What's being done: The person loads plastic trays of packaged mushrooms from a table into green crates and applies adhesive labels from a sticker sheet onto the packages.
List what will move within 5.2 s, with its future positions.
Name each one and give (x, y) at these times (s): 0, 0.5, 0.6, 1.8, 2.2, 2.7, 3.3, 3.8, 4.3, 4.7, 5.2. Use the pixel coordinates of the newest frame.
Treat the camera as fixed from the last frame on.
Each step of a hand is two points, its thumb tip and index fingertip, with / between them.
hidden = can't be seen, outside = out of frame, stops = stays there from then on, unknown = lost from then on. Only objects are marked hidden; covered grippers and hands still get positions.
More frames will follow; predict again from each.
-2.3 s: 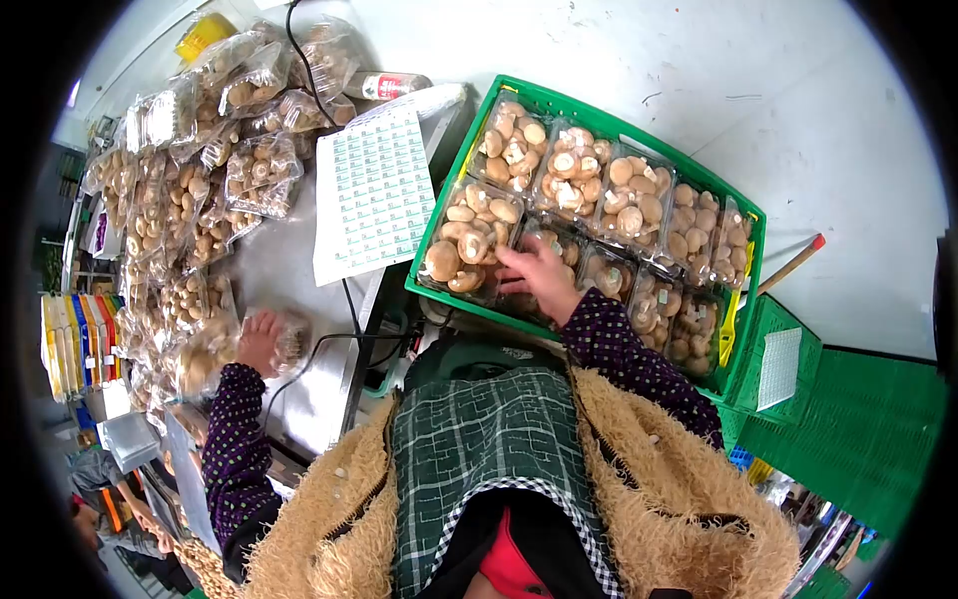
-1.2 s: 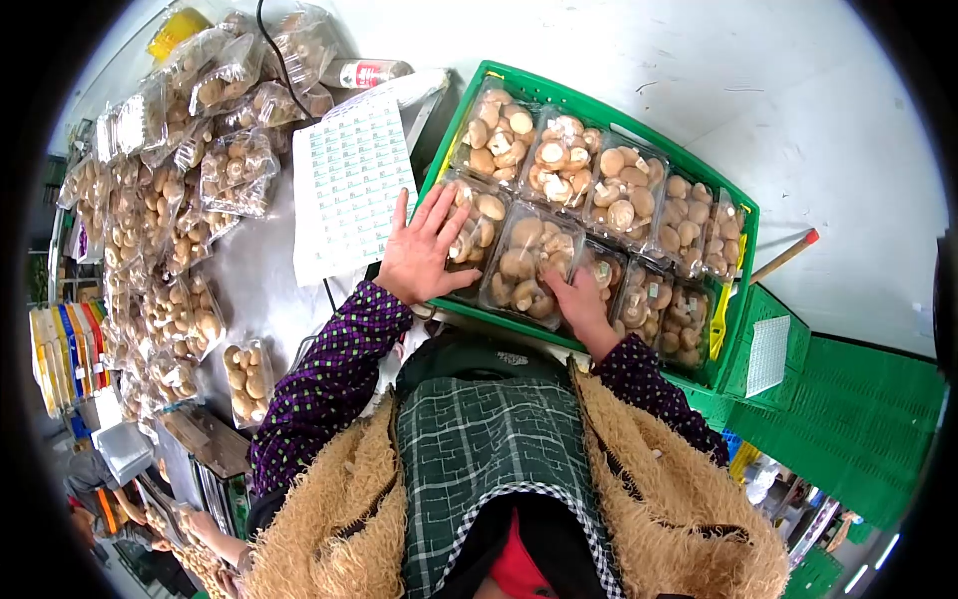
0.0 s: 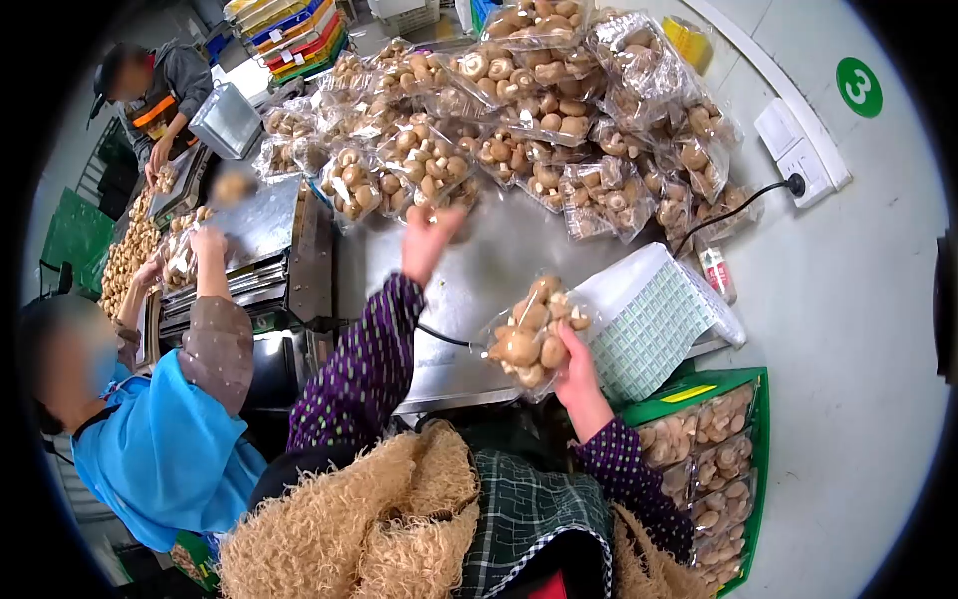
clear plastic tray of mushrooms: (534, 334) (537, 332) (535, 309) (533, 290) (539, 305) (693, 586) outside outside outside outside (657, 598)
clear plastic tray of mushrooms: (449, 202) (456, 218) (475, 231) (447, 287) (477, 311) (694, 545) (657, 586) (656, 585) (670, 589) (664, 584) (661, 581)
clear plastic tray of mushrooms: (424, 159) (424, 159) (424, 159) (367, 271) (409, 286) (701, 489) (669, 544) (661, 542) (664, 534) stops
left hand: (464, 217)/(440, 210) (445, 199)/(426, 202) (443, 219)/(441, 227) (367, 266)/(342, 274) (393, 279)/(383, 281) (700, 472)/(700, 460) (673, 539)/(668, 527) (667, 539)/(662, 522) outside/(682, 589) (630, 589)/(652, 589) (632, 578)/(648, 582)
right hand: (558, 325)/(548, 319) (569, 317)/(553, 310) (566, 297)/(550, 291) (542, 257)/(536, 264) (567, 278)/(555, 286) (720, 592)/(716, 577) outside outside outside outside (662, 595)/(681, 598)

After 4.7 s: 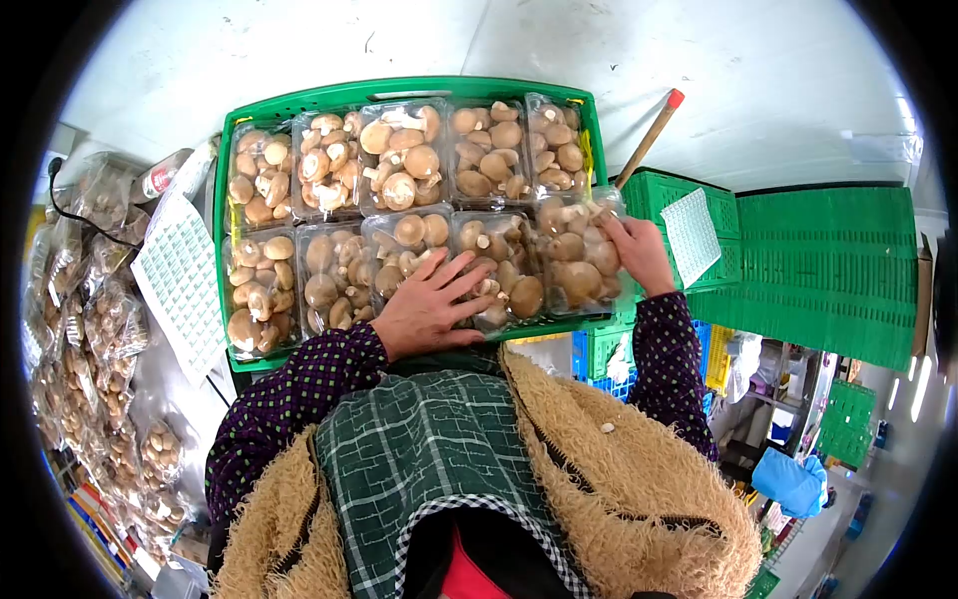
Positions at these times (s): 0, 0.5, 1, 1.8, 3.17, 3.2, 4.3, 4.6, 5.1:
clear plastic tray of mushrooms: (579, 252) (562, 261) (476, 281) (461, 300) stops
sheet of green and white stickers: (181, 288) (181, 288) (181, 288) (181, 288) (191, 416) (190, 415) (202, 420) (182, 425) (193, 414)
left hand: (477, 336)/(491, 299) (461, 328)/(476, 302) (443, 318)/(458, 273) (289, 304)/(246, 265) (101, 494)/(93, 488) (103, 495)/(93, 488) (111, 497)/(112, 498) (102, 532)/(98, 520) (105, 523)/(102, 515)
right hand: (597, 218)/(607, 236) (546, 252)/(572, 215) (514, 254)/(532, 211) (514, 244)/(526, 212) (125, 450)/(87, 428) (125, 451)/(91, 431) (156, 284)/(161, 279) (265, 252)/(272, 247) (323, 242)/(326, 230)

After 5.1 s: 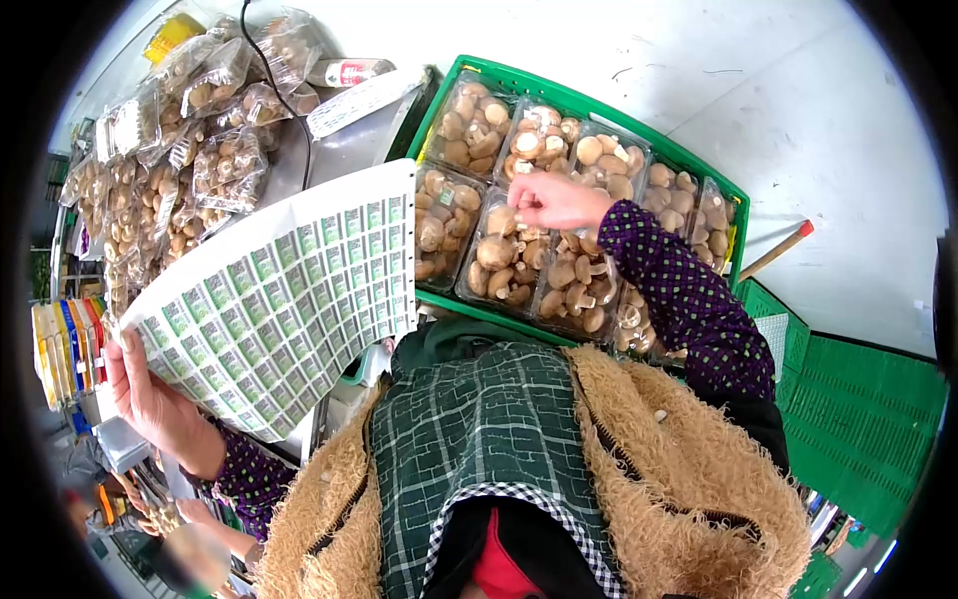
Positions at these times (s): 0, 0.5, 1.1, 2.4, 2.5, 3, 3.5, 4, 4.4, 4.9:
sheet of green and white stickers: (284, 297) (334, 286) (356, 290) (365, 317) (376, 315) (360, 295) (392, 285) (418, 276) (468, 268) (524, 260)
left hand: (123, 343)/(125, 333) (150, 272)/(162, 270) (185, 267)/(194, 251) (214, 249)/(221, 253) (225, 240)/(231, 246) (218, 250)/(229, 246) (244, 229)/(254, 231) (272, 201)/(282, 207) (324, 160)/(333, 162) (436, 156)/(429, 155)
right hand: (519, 213)/(523, 204) (515, 181)/(509, 174) (507, 209)/(496, 178) (481, 227)/(469, 211) (485, 235)/(474, 220) (608, 240)/(617, 242) (663, 281)/(665, 272) (706, 301)/(700, 285) (732, 217)/(726, 200) (591, 210)/(583, 164)

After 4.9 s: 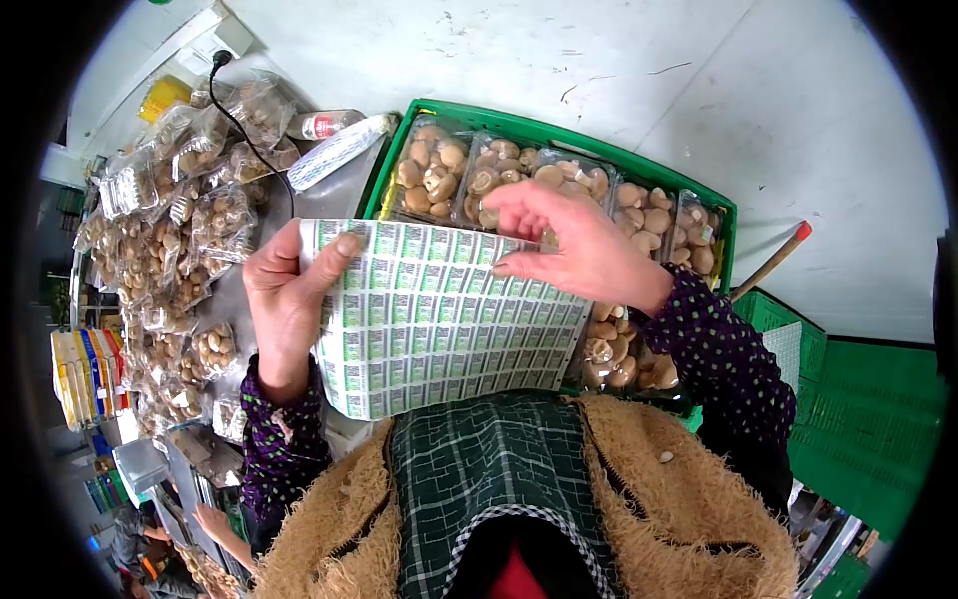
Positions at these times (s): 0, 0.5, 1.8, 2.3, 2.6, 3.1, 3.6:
sheet of green and white stickers: (442, 314) (437, 317) (399, 311) (366, 314) (356, 302) (248, 235) (301, 201)
left hand: (347, 238)/(345, 235) (357, 238)/(357, 239) (275, 266)/(281, 267) (266, 294)/(270, 300) (248, 306)/(256, 308) (232, 270)/(232, 275) (378, 204)/(366, 206)
right hand: (506, 259)/(495, 214) (484, 252)/(478, 231) (570, 166)/(570, 154) (492, 130)/(477, 122) (450, 138)/(432, 127) (548, 155)/(545, 129) (713, 298)/(708, 304)

